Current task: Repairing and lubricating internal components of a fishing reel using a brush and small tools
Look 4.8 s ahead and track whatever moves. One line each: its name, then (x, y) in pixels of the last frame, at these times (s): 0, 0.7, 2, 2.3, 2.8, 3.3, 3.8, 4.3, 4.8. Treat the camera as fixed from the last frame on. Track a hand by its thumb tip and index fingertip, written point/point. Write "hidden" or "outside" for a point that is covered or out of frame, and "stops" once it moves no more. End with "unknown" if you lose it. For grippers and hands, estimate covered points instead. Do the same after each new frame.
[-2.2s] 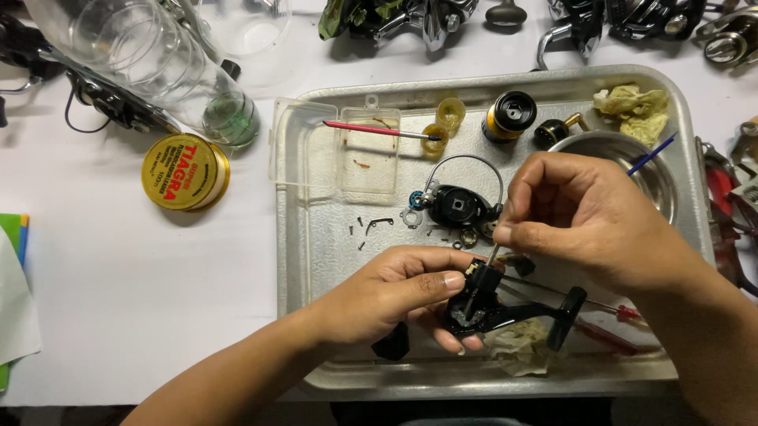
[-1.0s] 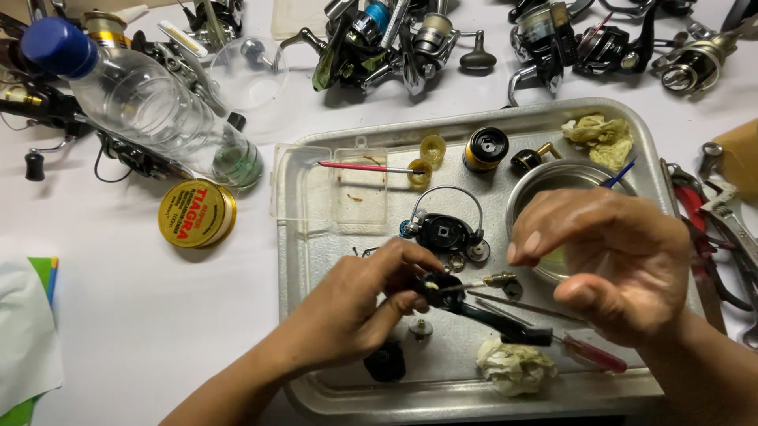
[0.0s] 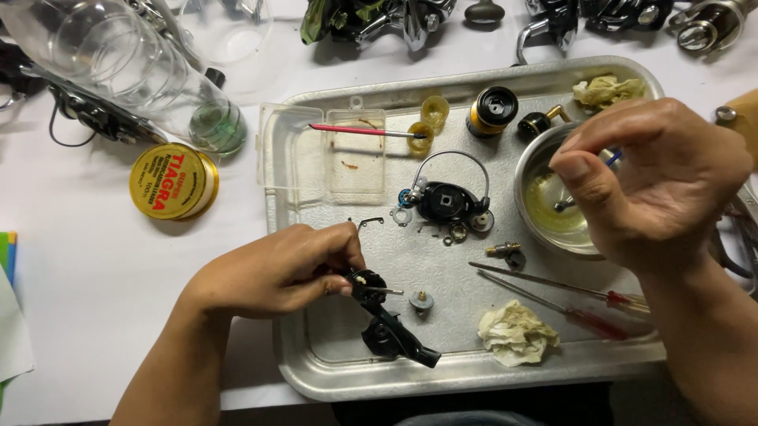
black reel body with shaft: (379, 308) (374, 311) (375, 311) (376, 311) (376, 313) (375, 312) (367, 308) (367, 313) (363, 319)
left hand: (352, 284)/(352, 275) (349, 285)/(350, 279) (349, 284)/(349, 279) (351, 286)/(350, 279) (349, 286)/(346, 278) (348, 288)/(352, 277) (341, 282)/(344, 271) (342, 288)/(345, 278) (335, 288)/(341, 284)
right hand: (563, 150)/(590, 152) (534, 165)/(550, 164) (520, 176)/(536, 176) (521, 186)/(526, 180) (500, 239)/(505, 250) (510, 257)/(524, 275) (517, 257)/(523, 272) (515, 253)/(515, 268) (483, 299)/(455, 269)

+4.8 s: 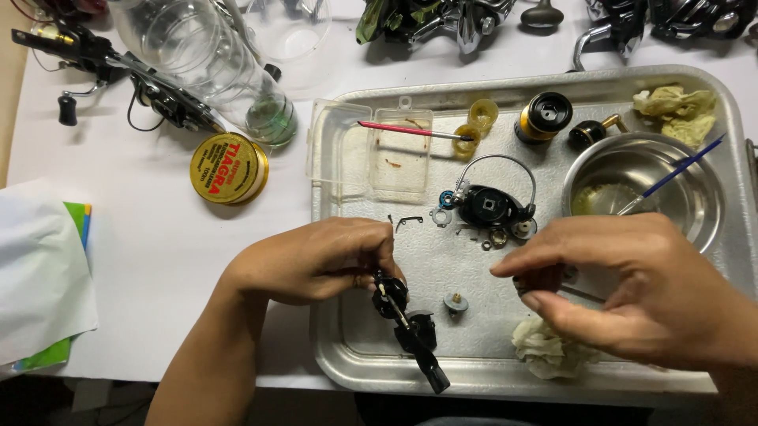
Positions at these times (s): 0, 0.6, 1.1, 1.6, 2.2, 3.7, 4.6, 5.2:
black reel body with shaft: (400, 314) (393, 279) (381, 280) (394, 268) (370, 291) (385, 297) (367, 287) (367, 287)
brass and steel pinion gear: hidden (516, 258) (521, 241) (528, 233) (529, 227) (524, 220) (504, 236) (496, 228)
left hand: (375, 281)/(382, 277) (370, 266)/(370, 255) (356, 265)/(357, 252) (366, 269)/(351, 243) (355, 306)/(324, 291) (381, 316)/(347, 283) (494, 242)/(495, 241) (476, 234)/(480, 228)
right hand: (527, 305)/(499, 273) (533, 269)/(523, 248) (541, 250)/(538, 226) (542, 242)/(547, 215) (541, 236)/(547, 208) (537, 233)/(541, 205) (506, 255)/(526, 240) (505, 247)/(521, 238)

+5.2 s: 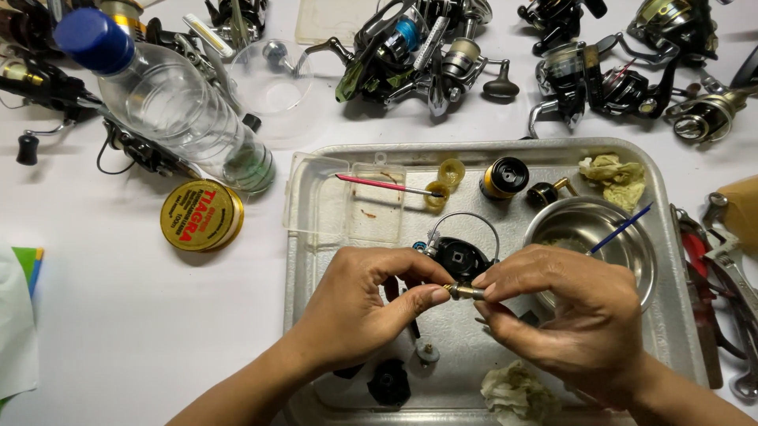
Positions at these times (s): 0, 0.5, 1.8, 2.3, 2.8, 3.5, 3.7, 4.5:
brass and steel pinion gear: (465, 291) (462, 290) (411, 253) (401, 210) (404, 210) (440, 266) (457, 299) (461, 306)
red-handled brush: (387, 185) (387, 185) (376, 168) (477, 163) (461, 183) (622, 194) (600, 262) (569, 302)
left hand: (448, 294)/(451, 288) (444, 288)/(449, 285) (395, 251)/(402, 246) (386, 221)/(390, 221) (389, 221)/(393, 221) (423, 265)/(428, 261) (439, 287)/(443, 287) (442, 293)/(445, 297)
right hand: (474, 307)/(488, 300) (474, 304)/(488, 300) (395, 176)/(384, 159) (463, 179)/(465, 171) (447, 196)/(448, 184) (589, 213)/(603, 194) (576, 286)/(578, 257) (531, 302)/(535, 289)

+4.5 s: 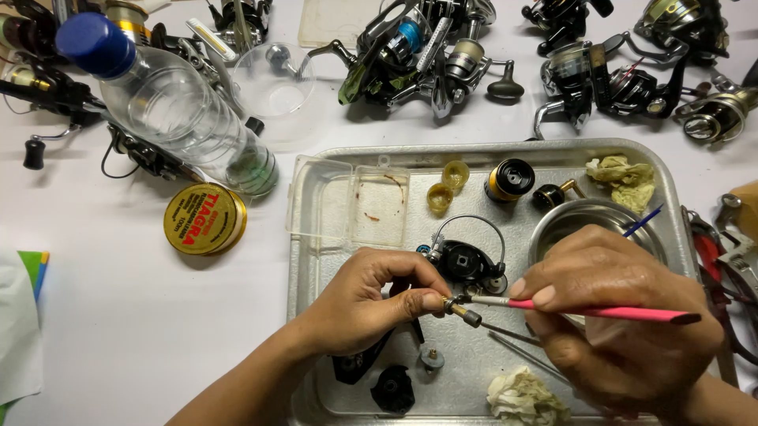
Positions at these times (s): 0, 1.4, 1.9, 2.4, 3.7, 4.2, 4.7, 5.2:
brass and steel pinion gear: (463, 312) (457, 305) (461, 297) (461, 299) (458, 299) (461, 299) (465, 303) (465, 304)
red-handled brush: (574, 309) (518, 306) (529, 305) (599, 187) (486, 218) (589, 226) (561, 274) (546, 291)
right hand: (535, 309)/(539, 295) (465, 309)/(467, 285) (462, 305)/(470, 273) (584, 185)/(592, 178) (469, 210)/(467, 210) (600, 222)/(617, 207) (572, 282)/(579, 264) (555, 299)/(556, 285)

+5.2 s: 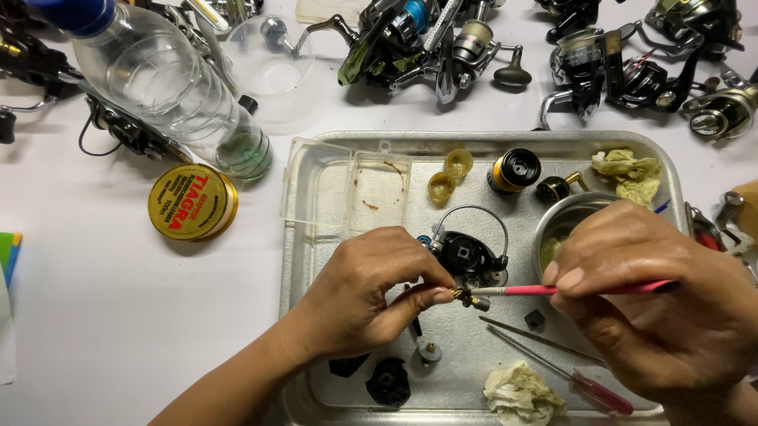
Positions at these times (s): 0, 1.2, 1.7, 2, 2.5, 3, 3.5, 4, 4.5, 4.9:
brass and steel pinion gear: (471, 299) (470, 307) (471, 309) (471, 307) (469, 303) (469, 301) (467, 299) (465, 296) (460, 283) (452, 273)
red-handled brush: (566, 289) (563, 296) (571, 300) (568, 297) (559, 311) (568, 316) (559, 304) (561, 290) (591, 190) (523, 201)
left hand: (454, 292)/(450, 291) (453, 292)/(455, 293) (455, 300)/(455, 292) (457, 300)/(456, 293) (455, 290)/(447, 293) (451, 287)/(443, 293) (448, 285)/(442, 292) (447, 278)/(440, 288) (437, 268)/(431, 278) (430, 259)/(420, 273)
right hand: (568, 296)/(570, 282) (562, 307)/(561, 288) (584, 316)/(574, 293) (575, 309)/(571, 288) (555, 325)/(550, 309) (553, 327)/(569, 320) (584, 327)/(564, 310) (574, 304)/(577, 304) (605, 197)/(606, 183) (497, 200)/(497, 195)

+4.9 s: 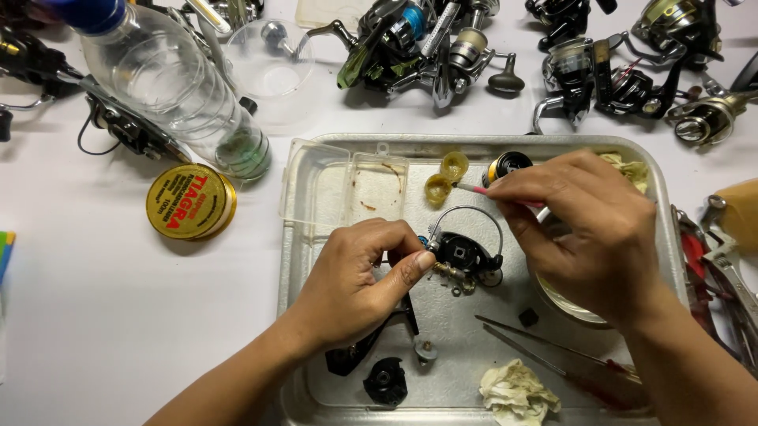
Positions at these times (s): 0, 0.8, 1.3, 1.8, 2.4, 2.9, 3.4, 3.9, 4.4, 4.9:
brass and steel pinion gear: (450, 270) (445, 268) (447, 265) (449, 271) (452, 277) (454, 279) (457, 281) (458, 281) (459, 283) (458, 271)
red-handled brush: (519, 199) (492, 207) (569, 195) (541, 276) (531, 284) (541, 270) (548, 282) (552, 277) (552, 276) (630, 260)
left hand: (429, 256)/(419, 270) (427, 254)/(416, 270) (428, 251)/(413, 268) (430, 255)/(417, 271) (430, 256)/(418, 270) (434, 262)/(424, 274) (437, 269)/(436, 273) (443, 275)/(444, 271) (442, 276)/(445, 271) (440, 268)/(441, 261)
right hand: (494, 198)/(494, 193) (473, 202)/(463, 203) (576, 201)/(585, 186) (568, 288)/(563, 281) (547, 296)/(543, 286) (551, 272)/(552, 275) (577, 294)/(570, 288) (571, 283)/(568, 277) (581, 298)/(564, 276) (688, 310)/(648, 281)

